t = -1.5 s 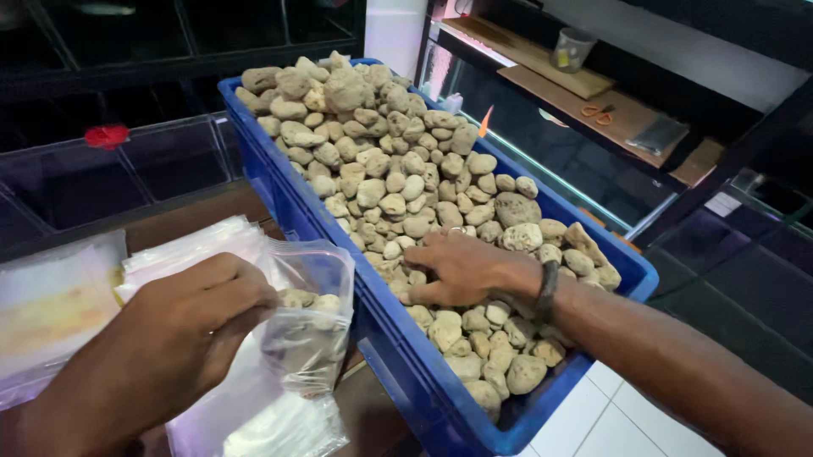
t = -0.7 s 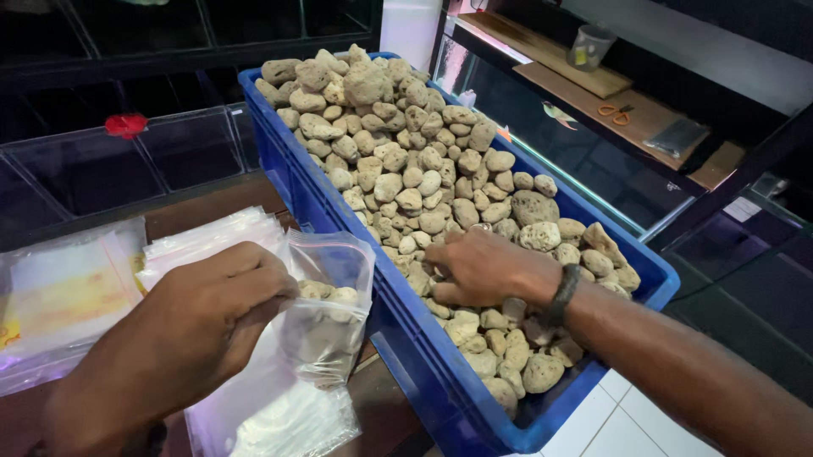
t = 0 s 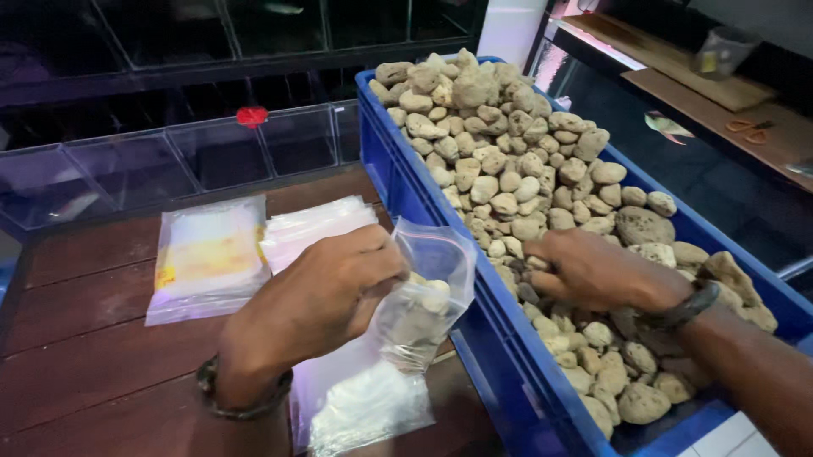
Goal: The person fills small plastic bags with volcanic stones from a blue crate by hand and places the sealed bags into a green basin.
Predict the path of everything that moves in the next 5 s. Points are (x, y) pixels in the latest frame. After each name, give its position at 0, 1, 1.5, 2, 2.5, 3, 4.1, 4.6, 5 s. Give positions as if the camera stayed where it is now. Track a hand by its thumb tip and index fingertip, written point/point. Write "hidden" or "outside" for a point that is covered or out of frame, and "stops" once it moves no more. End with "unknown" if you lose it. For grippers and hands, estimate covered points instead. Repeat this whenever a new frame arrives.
clear zip bag filled with stones: (423, 298) (415, 298) (411, 300) (402, 312) (335, 370) (299, 383) (304, 382) (319, 368) (329, 362)
first handful of beige stones: (539, 264) (421, 264) hidden hidden hidden hidden hidden hidden hidden
left hand: (391, 285)/(393, 291) (392, 274)/(389, 282) (380, 239)/(407, 232) (353, 265)/(355, 261) (271, 330)/(268, 324) (242, 372)/(239, 376) (247, 348)/(250, 325) (269, 328)/(271, 295) (342, 431)/(335, 362)
right hand: (530, 276)/(544, 273) (435, 273)/(446, 276) (453, 312)/(461, 308) (459, 291)/(457, 287) (416, 302)/(413, 295) (372, 343)/(361, 328) (375, 309)/(383, 323) (376, 299)/(384, 309) (372, 351)/(390, 285)

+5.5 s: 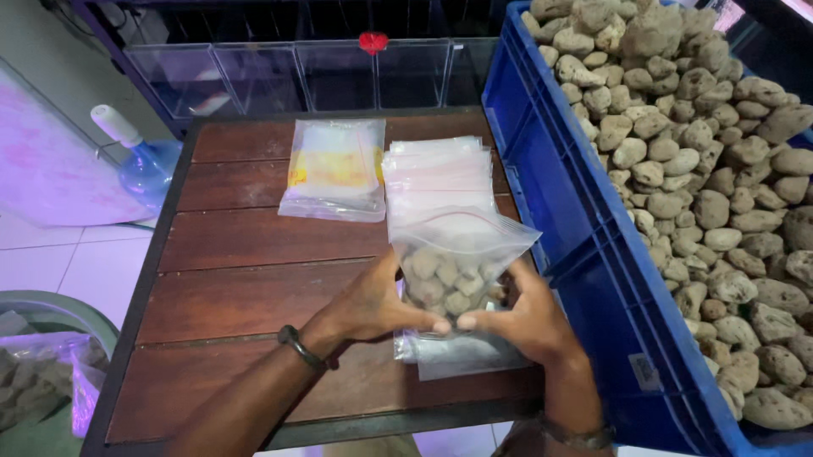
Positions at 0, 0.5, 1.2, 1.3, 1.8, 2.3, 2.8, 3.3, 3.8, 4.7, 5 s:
clear zip bag filled with stones: (452, 269) (447, 290) (444, 290) (444, 290) (444, 292) (444, 291) (444, 291) (443, 287) (441, 290) (435, 294) (436, 295)
left hand: (446, 345)/(437, 271) (447, 289)/(436, 225) (438, 242)/(441, 233) (439, 245)/(441, 233) (447, 249)/(448, 239) (447, 250)/(448, 239) (448, 247)/(449, 239) (410, 234)/(407, 230) (415, 241)/(416, 232) (418, 246)/(419, 243) (417, 243)/(420, 241)
right hand: (458, 324)/(481, 253) (480, 268)/(490, 226) (471, 255)/(473, 234) (471, 250)/(467, 243) (464, 254)/(460, 248) (466, 247)/(466, 249) (459, 253)/(461, 250) (465, 246)/(463, 247) (444, 252)/(443, 244) (430, 244)/(434, 251) (428, 245)/(430, 250)

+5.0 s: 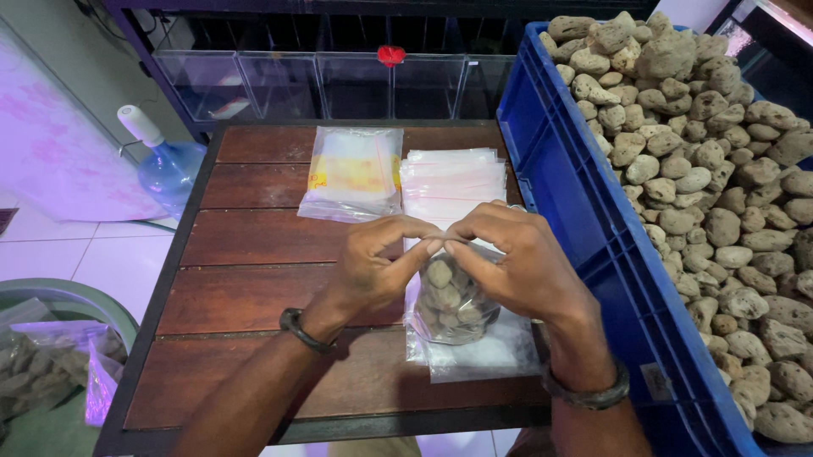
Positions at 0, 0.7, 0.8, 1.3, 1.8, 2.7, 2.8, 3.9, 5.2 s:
clear zip bag filled with stones: (453, 292) (454, 291) (455, 291) (453, 288) (453, 289) (462, 306) (463, 307) (463, 269) (44, 393)
left hand: (437, 242)/(440, 240) (427, 244)/(427, 245) (423, 243)/(423, 243) (404, 242)/(406, 239) (433, 243)/(428, 223) (488, 260)/(478, 266) (490, 263)/(481, 267) (419, 271)/(421, 255) outside
right hand: (448, 243)/(450, 249) (479, 257)/(478, 256) (484, 259)/(484, 258) (521, 251)/(518, 254) (524, 256)/(527, 251) (508, 257)/(511, 255) (506, 258)/(508, 256) (492, 267)/(489, 255) outside

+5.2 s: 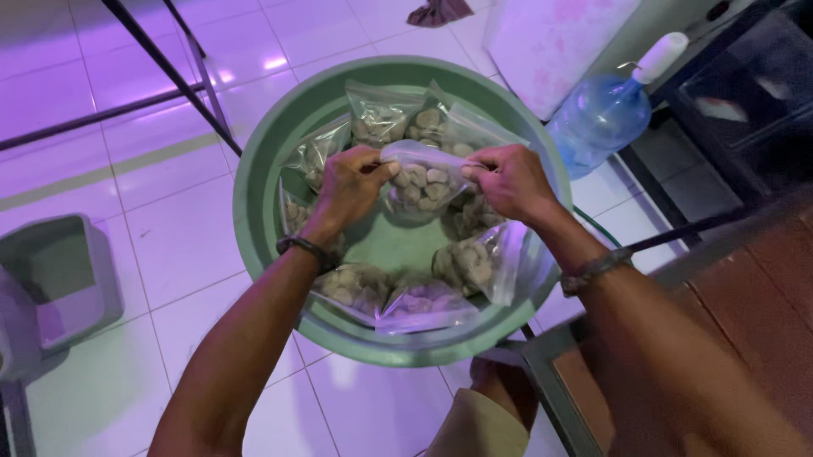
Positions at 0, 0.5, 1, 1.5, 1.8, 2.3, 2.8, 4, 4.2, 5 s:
clear zip bag filled with stones: (423, 180) (401, 178) (382, 178) (354, 163) stops
left hand: (397, 169)/(392, 161) (372, 142)/(366, 131) (394, 184)/(392, 169) (556, 232)/(554, 224) outside outside outside outside outside outside
right hand: (466, 169)/(460, 163) (435, 146)/(431, 140) (477, 151)/(478, 130) (681, 281)/(680, 264) outside outside outside outside outside outside

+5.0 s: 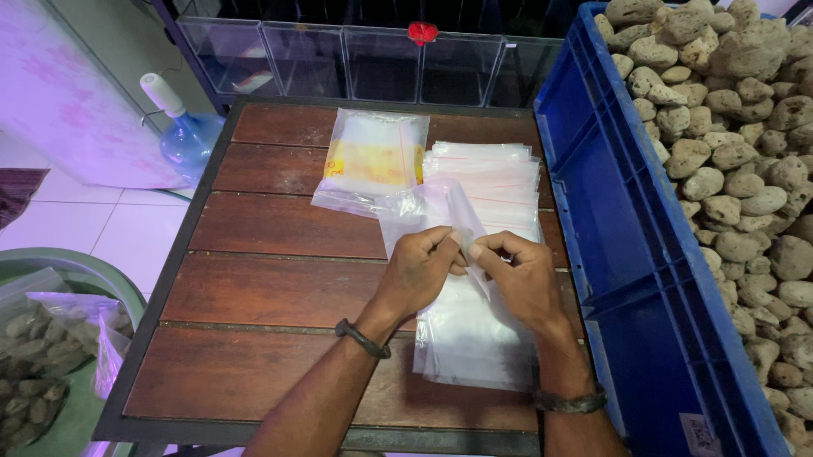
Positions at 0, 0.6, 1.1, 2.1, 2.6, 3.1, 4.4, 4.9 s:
clear zip bag: (440, 231) (440, 233) (456, 242) (627, 331) (671, 281) (694, 211) (684, 221) (688, 222)
second handful of beige stones: hidden hidden hidden hidden hidden (740, 184) (714, 197) outside
left hand: (461, 236)/(469, 253) (461, 233)/(472, 256) (445, 242)/(431, 249) (582, 331)/(568, 307) (655, 271)/(627, 254) (675, 203)/(643, 202) (673, 217)/(637, 211) (675, 217)/(650, 207)
right hand: (474, 250)/(472, 249) (474, 254)/(476, 258) (508, 238)/(505, 234) (719, 267)/(685, 227) (759, 221)/(780, 203) (677, 196)/(714, 142) (668, 219)/(712, 201) (803, 152)/(805, 133)

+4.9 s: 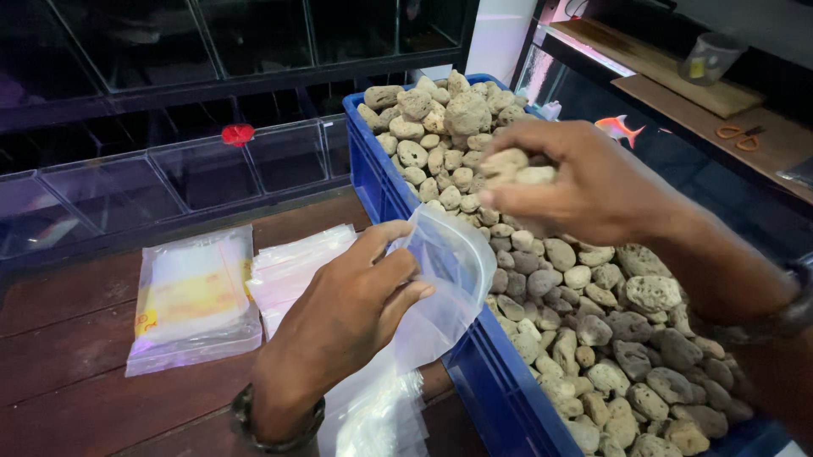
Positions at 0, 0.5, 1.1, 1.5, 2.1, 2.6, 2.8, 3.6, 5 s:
clear zip bag: (438, 286) (428, 310) (416, 319) (419, 294) (427, 299) (427, 299) (430, 300) (433, 300) (424, 305)
second handful of beige stones: (518, 170) (470, 205) (426, 254) (403, 355) (419, 357) (429, 357) (432, 358) (417, 359) (411, 359)
third handful of beige stones: hidden hidden hidden hidden (502, 222) (489, 234) (490, 235) (506, 211) (419, 349)
left hand: (424, 288)/(404, 285) (425, 283)/(412, 273) (417, 281)/(407, 271) (400, 291)/(385, 286) (415, 305)/(399, 297) (418, 309)/(402, 305) (419, 311)/(398, 309) (422, 309)/(410, 297) (415, 301)/(396, 299)
right hand: (483, 208)/(484, 189) (424, 230)/(444, 245) (404, 185)/(404, 225) (430, 163)/(396, 178) (474, 237)/(493, 210) (472, 252)/(486, 225) (475, 251)/(476, 210) (489, 229)/(478, 199) (456, 268)/(452, 200)

